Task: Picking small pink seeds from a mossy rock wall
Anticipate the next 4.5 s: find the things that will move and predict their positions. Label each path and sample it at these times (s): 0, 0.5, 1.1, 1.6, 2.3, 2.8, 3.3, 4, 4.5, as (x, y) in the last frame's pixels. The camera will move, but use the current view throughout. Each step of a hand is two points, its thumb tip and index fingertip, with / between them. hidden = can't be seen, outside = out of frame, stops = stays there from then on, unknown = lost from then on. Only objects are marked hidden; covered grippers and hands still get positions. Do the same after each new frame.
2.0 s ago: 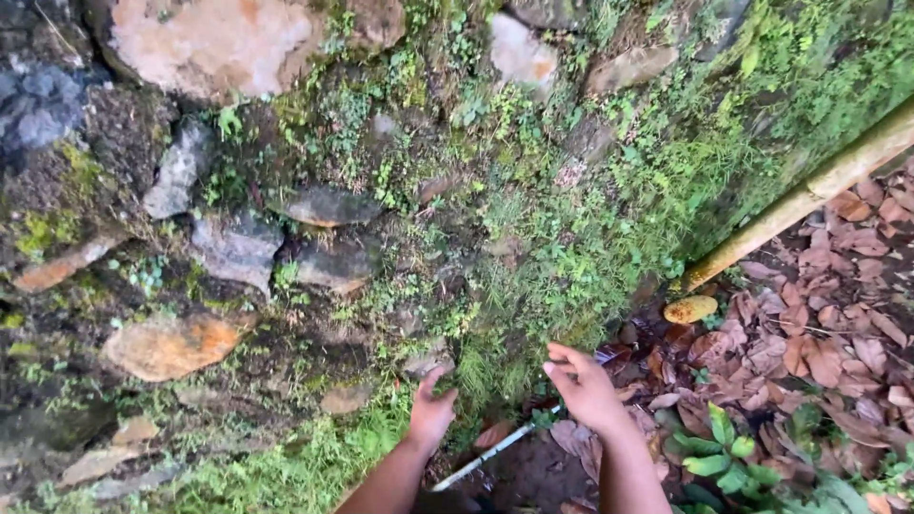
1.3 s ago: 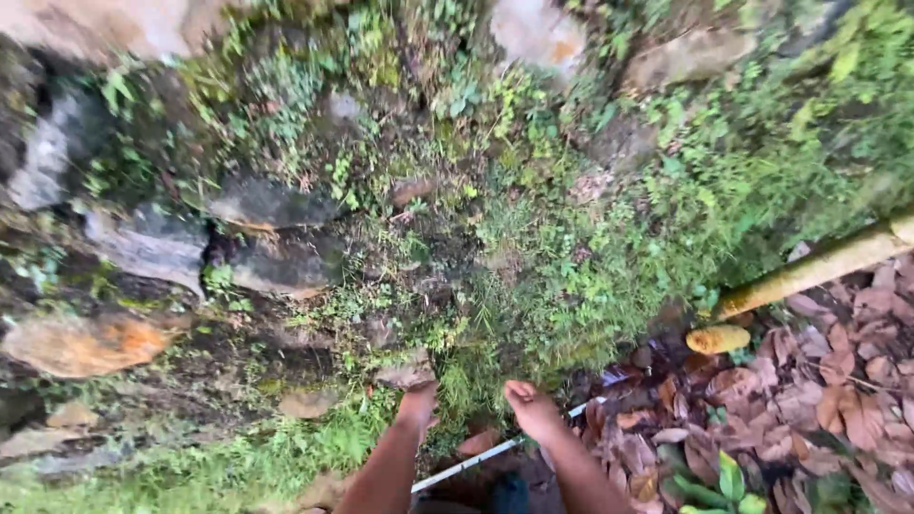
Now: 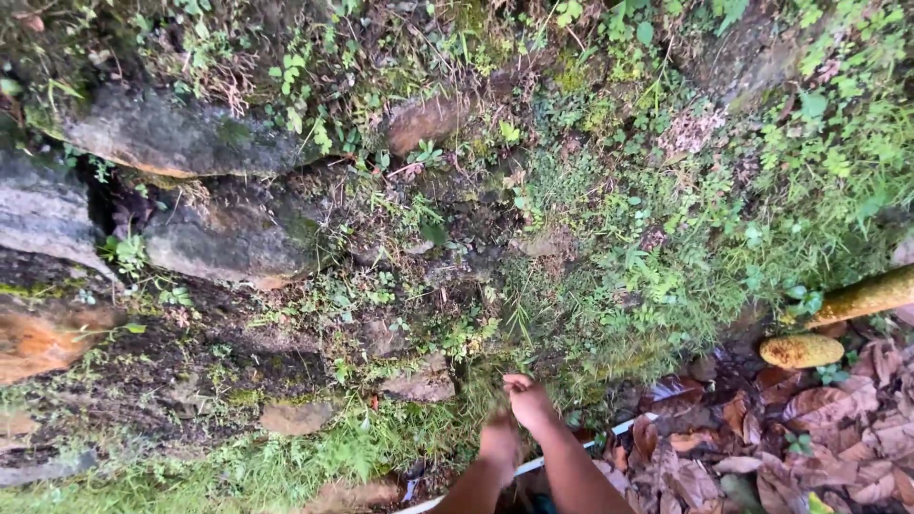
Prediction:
small green weed tuft: hidden hidden hidden hidden (574, 293) (567, 352) hidden hidden hidden
left hand: (508, 420)/(513, 417) (498, 432)/(457, 406) (507, 405)/(489, 373) (516, 416)/(503, 382) (494, 424)/(482, 399) (412, 478)/(405, 439) outside/(356, 476) (400, 509)/(390, 471) (435, 488)/(424, 450)
right hand: (512, 387)/(505, 378) (507, 363)/(500, 372) (574, 314)/(553, 323) (614, 318)/(602, 316) (576, 314)/(571, 317) (577, 386)/(578, 398) (464, 258)/(469, 282) (448, 326)/(454, 338) (578, 361)/(562, 395)

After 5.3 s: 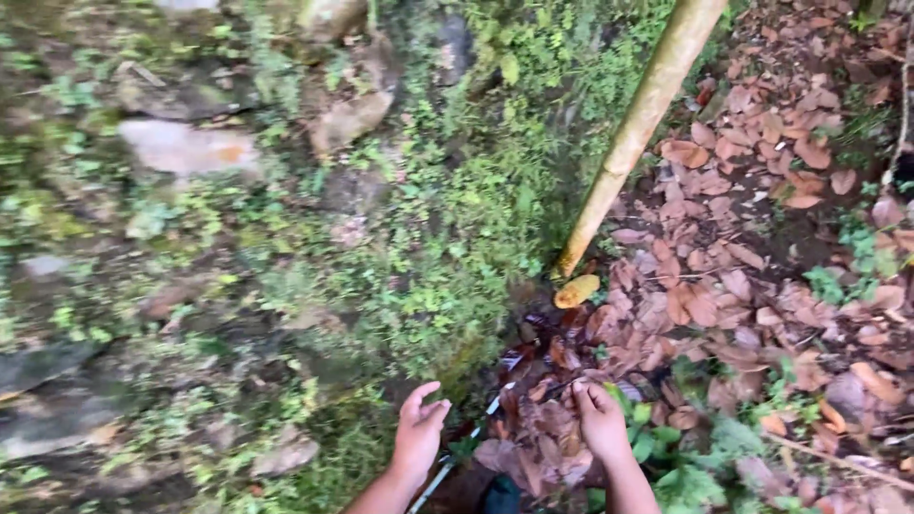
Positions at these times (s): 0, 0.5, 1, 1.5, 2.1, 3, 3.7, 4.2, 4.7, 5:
small green grass tuft: hidden hidden hidden hidden (496, 196) (496, 196) (496, 196) (487, 198) (489, 201) (472, 233)
left hand: (447, 404)/(441, 386) (491, 348)/(481, 334) (465, 327)/(457, 311) (432, 338)/(420, 327) (437, 347)/(425, 335) (438, 382)/(427, 368) (430, 385)/(420, 377) (435, 383)/(425, 371) (441, 378)/(431, 367) (438, 351)/(431, 343)
right hand: (577, 385)/(569, 402) (616, 321)/(627, 338) (602, 283)/(590, 300) (518, 244)/(513, 240) (460, 216)/(452, 218) (462, 250)/(458, 240) (486, 269)/(481, 273) (484, 191)/(476, 216) (486, 234)/(481, 237) (457, 253)/(450, 262)

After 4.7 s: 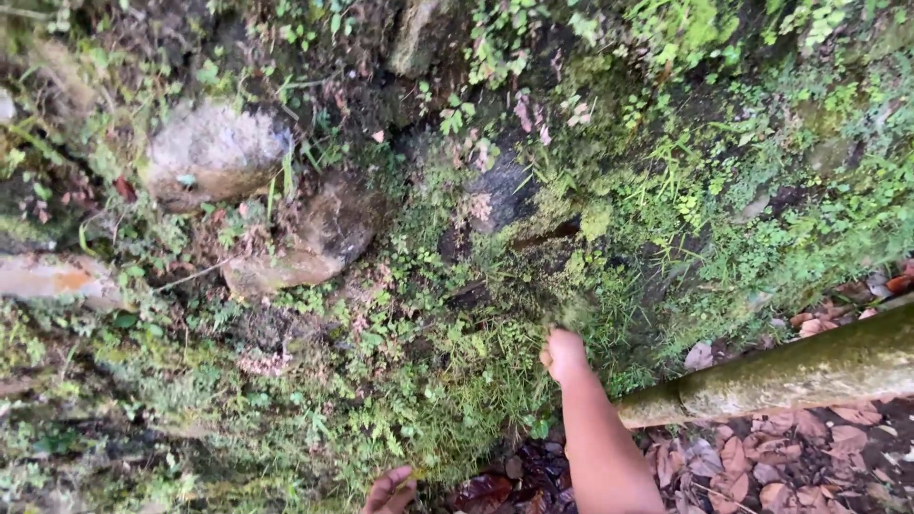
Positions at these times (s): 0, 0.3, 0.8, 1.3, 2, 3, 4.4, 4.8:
small green grass tuft: (568, 316) (526, 354) hidden hidden hidden hidden hidden hidden
small green weed sprig: hidden hidden (450, 326) (492, 358) hidden hidden hidden hidden
left hand: (417, 493)/(413, 471) (420, 474)/(420, 454) (421, 473)/(417, 457) (413, 467)/(416, 449) (400, 482)/(399, 466) (420, 473)/(419, 457) (422, 479)/(421, 466) (425, 475)/(424, 465)
right hand: (550, 341)/(544, 342) (503, 352)/(491, 358) (468, 320)/(450, 319) (477, 371)/(470, 381) (478, 336)/(497, 314) (467, 351)/(460, 339) (489, 339)/(482, 338) (474, 345)/(472, 339)

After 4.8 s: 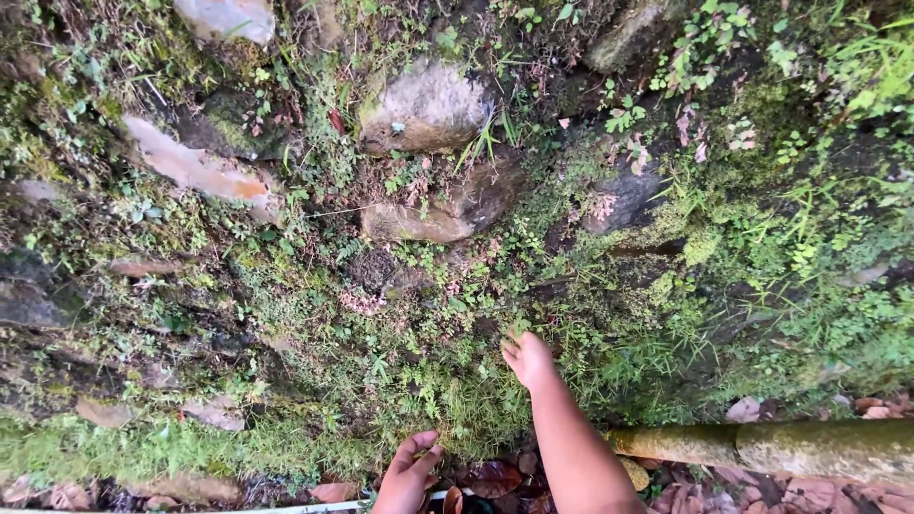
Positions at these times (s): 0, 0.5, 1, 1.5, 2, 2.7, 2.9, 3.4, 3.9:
left hand: (438, 449)/(438, 438) (435, 451)/(436, 440) (455, 440)/(457, 430) (463, 444)/(463, 431) (456, 436)/(457, 430) (424, 434)/(424, 428) (422, 431)/(421, 424) (414, 422)/(412, 416) (412, 416)/(409, 411)
right hand: (518, 338)/(517, 330) (522, 323)/(509, 321) (593, 330)/(573, 334) (555, 320)/(544, 332) (524, 396)/(522, 419) (521, 362)/(511, 361) (494, 395)/(485, 408) (472, 366)/(478, 373) (490, 379)/(480, 380)

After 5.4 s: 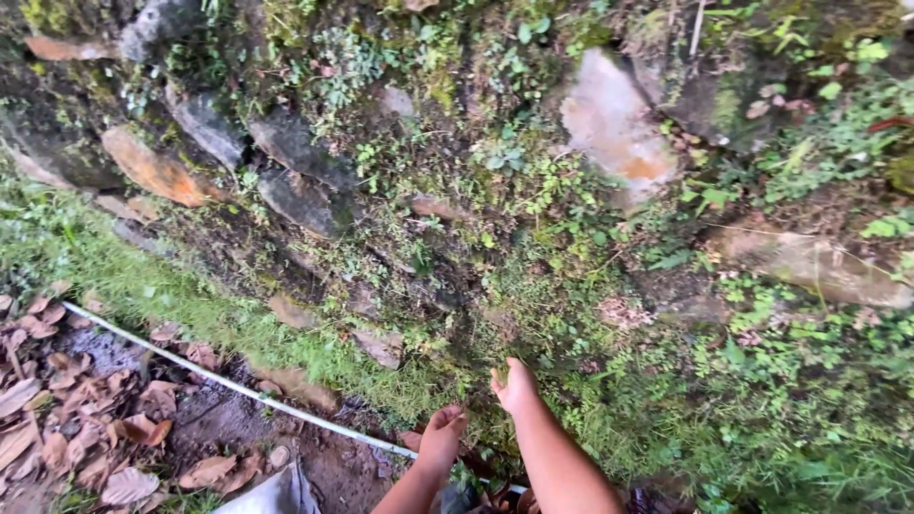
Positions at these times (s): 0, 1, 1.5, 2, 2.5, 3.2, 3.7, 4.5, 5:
left hand: (462, 415)/(463, 410) (460, 389)/(460, 356) (518, 423)/(508, 312) (790, 409)/(829, 100) unknown
right hand: (510, 357)/(504, 359) (545, 394)/(586, 339) (696, 418)/(664, 400) outside unknown

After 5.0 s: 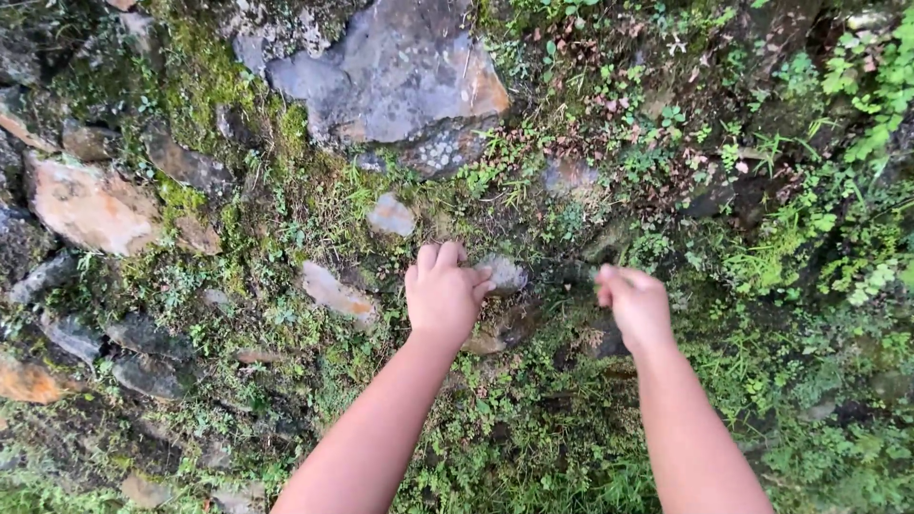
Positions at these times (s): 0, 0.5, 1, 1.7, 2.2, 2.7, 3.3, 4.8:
left hand: (486, 288)/(483, 277) (483, 293)/(480, 281) (485, 294)/(481, 280) (462, 383)/(467, 363) (492, 384)/(504, 399) (483, 396)/(491, 402) (495, 420)/(496, 423) (462, 440)/(465, 443)
right hand: (599, 281)/(593, 286) (541, 293)/(538, 285) (577, 301)/(579, 294) (563, 339)/(552, 347) (512, 359)/(528, 377) (526, 411)/(535, 403) (496, 376)/(497, 389) (472, 401)/(468, 413)

